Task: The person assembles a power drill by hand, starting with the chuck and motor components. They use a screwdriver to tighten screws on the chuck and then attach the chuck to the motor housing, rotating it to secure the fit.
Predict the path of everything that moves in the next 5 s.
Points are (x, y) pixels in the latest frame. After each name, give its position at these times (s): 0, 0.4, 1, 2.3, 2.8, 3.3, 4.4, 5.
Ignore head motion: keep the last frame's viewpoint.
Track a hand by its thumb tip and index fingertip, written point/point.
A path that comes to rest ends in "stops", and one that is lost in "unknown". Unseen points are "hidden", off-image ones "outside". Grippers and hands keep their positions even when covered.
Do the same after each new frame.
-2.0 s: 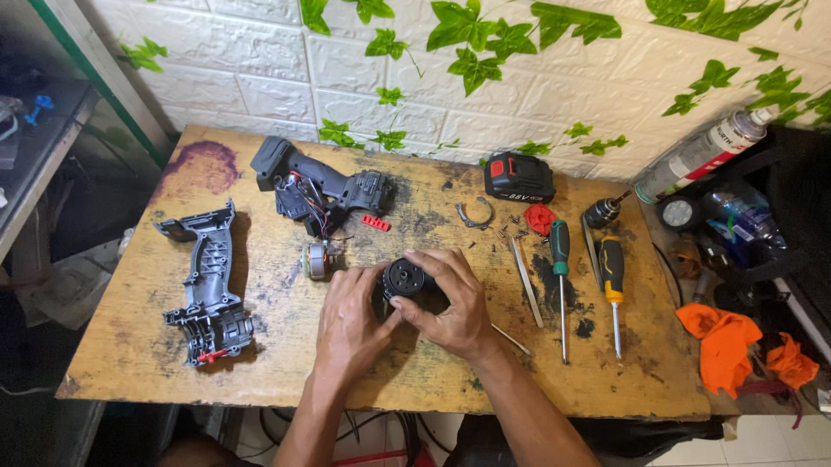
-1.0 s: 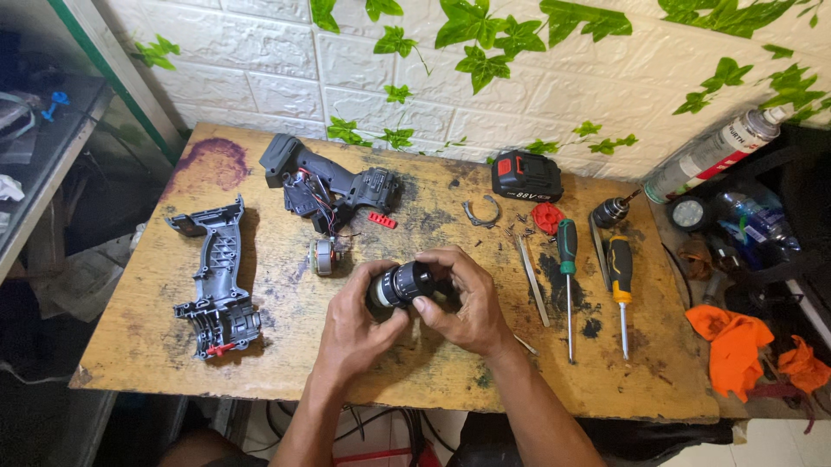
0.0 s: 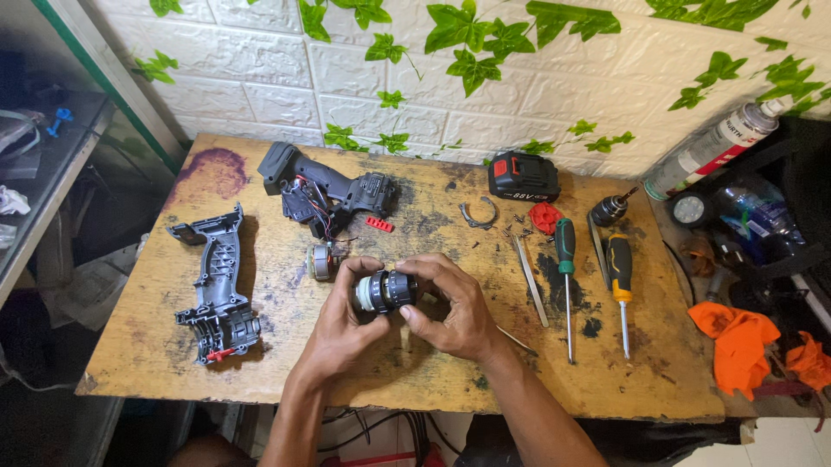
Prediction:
left hand: (382, 323)/(376, 268) (386, 318)/(376, 260) (382, 315)/(377, 261) (382, 315)/(376, 262) (383, 315)/(376, 263) (387, 317)/(380, 266) (360, 301)/(377, 266) (385, 316)/(381, 260)
right hand: (401, 309)/(400, 267) (399, 311)/(399, 266) (396, 315)/(397, 273) (391, 314)/(393, 278) (395, 312)/(396, 271) (394, 312)/(394, 271) (385, 324)/(392, 276) (395, 309)/(396, 268)

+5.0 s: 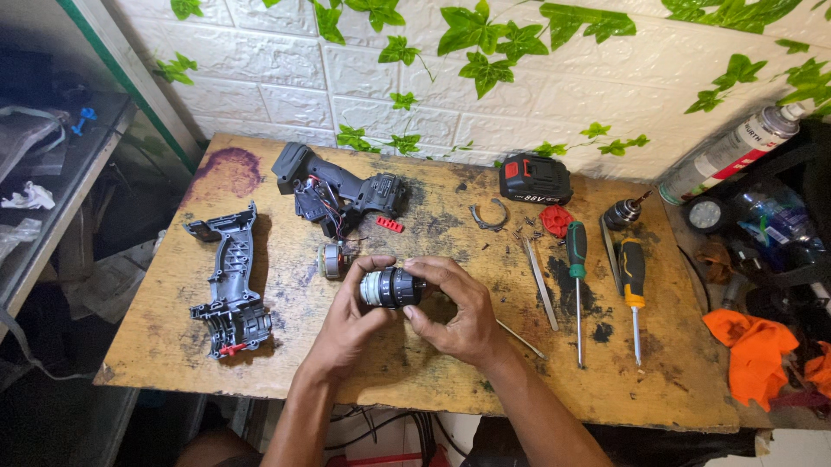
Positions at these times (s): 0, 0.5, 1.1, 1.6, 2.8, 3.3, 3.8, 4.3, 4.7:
drill gearbox assembly: (375, 288) (379, 289) (377, 288) (376, 294) (356, 302) (365, 294) (377, 300) (376, 310) (372, 311)
black clutch collar: (406, 287) (407, 288) (406, 289) (399, 299) (373, 313) (391, 295) (402, 300) (396, 314) (391, 318)
left hand: (394, 315)/(390, 259) (399, 316)/(391, 263) (404, 316)/(397, 270) (368, 269)/(389, 267) (354, 270)/(376, 288) (362, 265)/(389, 271) (373, 273)/(392, 276) (372, 275)/(394, 294) (369, 276)/(391, 297)
right hand: (403, 308)/(405, 267) (406, 308)/(406, 269) (405, 310)/(407, 270) (393, 319)/(400, 277) (350, 338)/(366, 284) (375, 319)/(387, 274) (397, 315)/(399, 273) (372, 337)/(388, 288) (370, 339)/(387, 286)

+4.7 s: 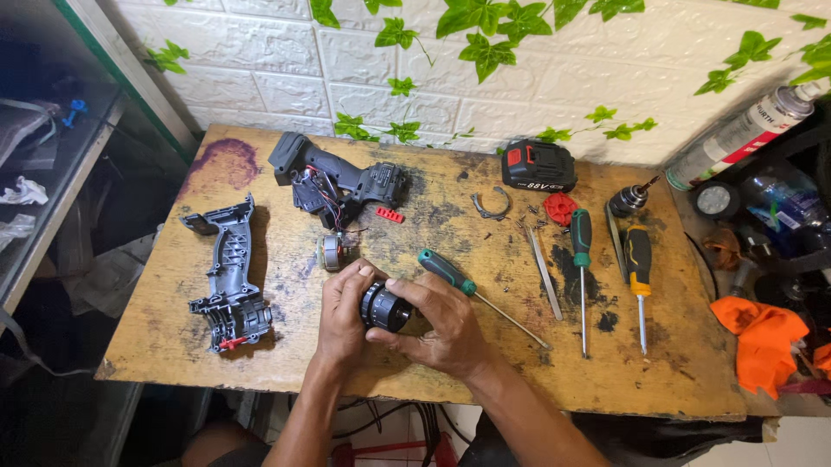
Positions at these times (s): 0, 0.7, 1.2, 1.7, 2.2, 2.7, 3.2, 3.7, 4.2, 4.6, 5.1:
drill gearbox assembly: (371, 304) (347, 294) (346, 297) (380, 296) (386, 298) (387, 297) (389, 300) (389, 300) (388, 299) (387, 299) (363, 292)
black clutch collar: (391, 311) (361, 306) (358, 307) (403, 300) (408, 303) (409, 301) (412, 304) (411, 304) (411, 305) (410, 304) (385, 301)
left hand: (368, 268)/(391, 289) (346, 262)/(374, 281) (346, 263)/(365, 281) (378, 270)/(394, 283) (379, 271)/(394, 287) (377, 272)/(394, 288) (381, 274)/(398, 286) (381, 273)/(397, 282) (379, 275)/(400, 281) (381, 274)/(404, 281) (351, 262)/(379, 273)
right hand: (370, 333)/(386, 279) (335, 331)/(357, 273) (338, 331)/(349, 278) (388, 321)/(401, 273) (397, 324)/(407, 280) (400, 319)/(409, 278) (406, 313)/(410, 286) (403, 321)/(416, 287) (407, 308)/(415, 295) (400, 317)/(420, 290) (380, 322)/(390, 277)

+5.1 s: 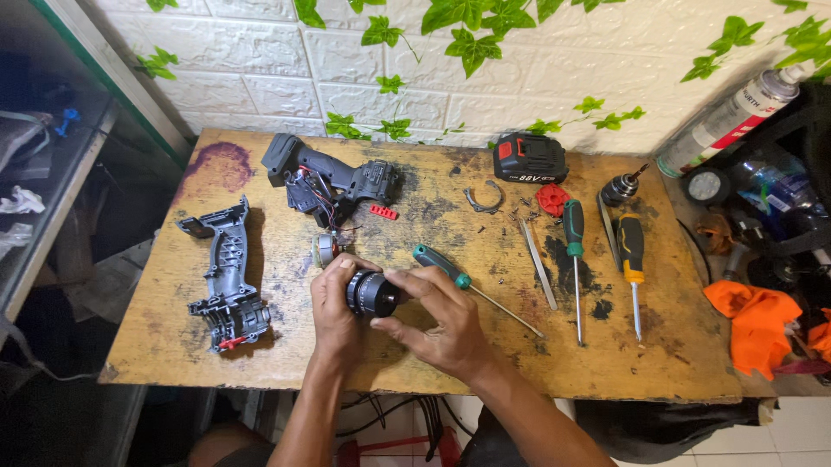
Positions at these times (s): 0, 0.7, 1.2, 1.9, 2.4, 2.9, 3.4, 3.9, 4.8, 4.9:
drill gearbox assembly: (360, 289) (362, 290) (371, 291) (368, 289) (365, 290) (365, 290) (364, 290) (375, 290) (384, 293) (385, 293)
black clutch collar: (380, 296) (385, 296) (392, 295) (391, 296) (390, 297) (390, 295) (389, 298) (404, 297) stops
left hand: (347, 260)/(375, 270) (357, 261)/(383, 274) (358, 263)/(383, 277) (356, 262)/(381, 276) (352, 262)/(378, 274) (351, 263)/(379, 276) (352, 263)/(379, 274) (369, 265)/(386, 283) (375, 268)/(394, 279) (375, 269)/(394, 279)
right hand: (376, 317)/(385, 272) (384, 272)/(411, 320) (391, 327)/(400, 271) (393, 325)/(399, 272) (377, 338)/(404, 264) (381, 325)/(406, 283) (393, 321)/(389, 282) (402, 323)/(409, 277) (412, 307)/(413, 274) (406, 312)/(409, 278)

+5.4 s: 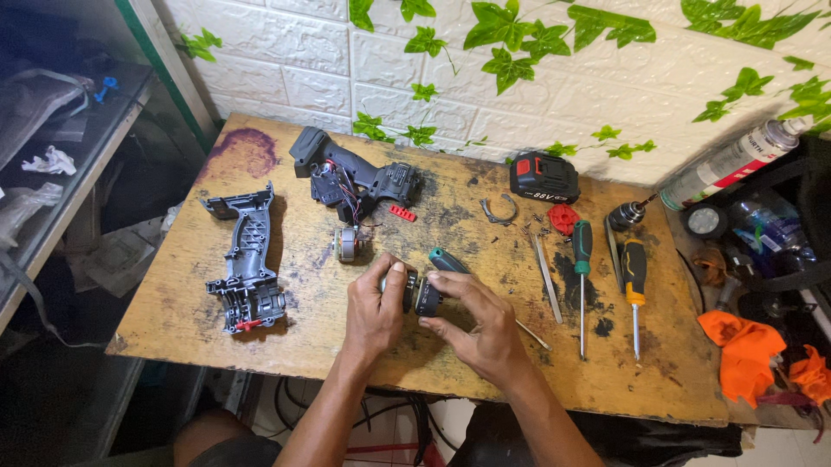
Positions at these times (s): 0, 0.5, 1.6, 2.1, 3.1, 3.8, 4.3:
drill gearbox assembly: (404, 289) (401, 286) (406, 322) stops
left hand: (398, 264)/(413, 278) (388, 275)/(405, 265) (425, 340)/(418, 291) (435, 338)/(419, 293) (429, 343)/(419, 293) (428, 334)/(417, 291) (423, 341)/(418, 291)
right hand: (422, 317)/(428, 280) (421, 318)/(429, 266) (426, 334)/(431, 292) (421, 329)/(439, 280) (426, 334)/(426, 255) (401, 332)/(426, 253) (410, 335)/(420, 259)

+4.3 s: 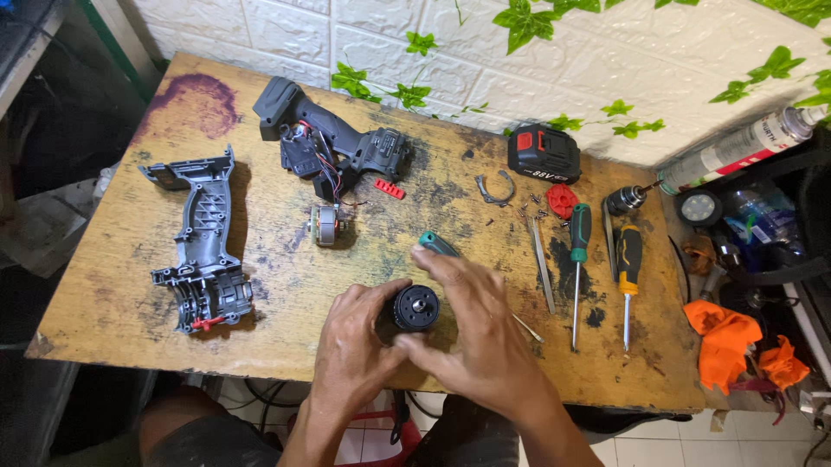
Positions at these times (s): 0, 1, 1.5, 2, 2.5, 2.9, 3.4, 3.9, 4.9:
drill gearbox assembly: (395, 319) (397, 325) (396, 331) (393, 330) (392, 328) (392, 329) (394, 330) (396, 328) (389, 287)
black clutch collar: (415, 307) (421, 319) (421, 326) (416, 326) (415, 325) (415, 326) (417, 327) (420, 323) (421, 287)
left hand: (412, 339)/(407, 283) (411, 342)/(409, 294) (414, 348)/(409, 300) (413, 344)/(408, 303) (418, 344)/(406, 300) (412, 346)/(407, 302) (423, 342)/(408, 299) (421, 342)/(409, 300) (399, 319)/(396, 263)
right hand: (401, 339)/(416, 254) (408, 338)/(430, 284) (406, 346)/(427, 295) (399, 345)/(425, 304) (391, 347)/(430, 308) (401, 347)/(425, 303) (403, 348)/(430, 305) (407, 343)/(430, 300) (417, 313)/(424, 260)

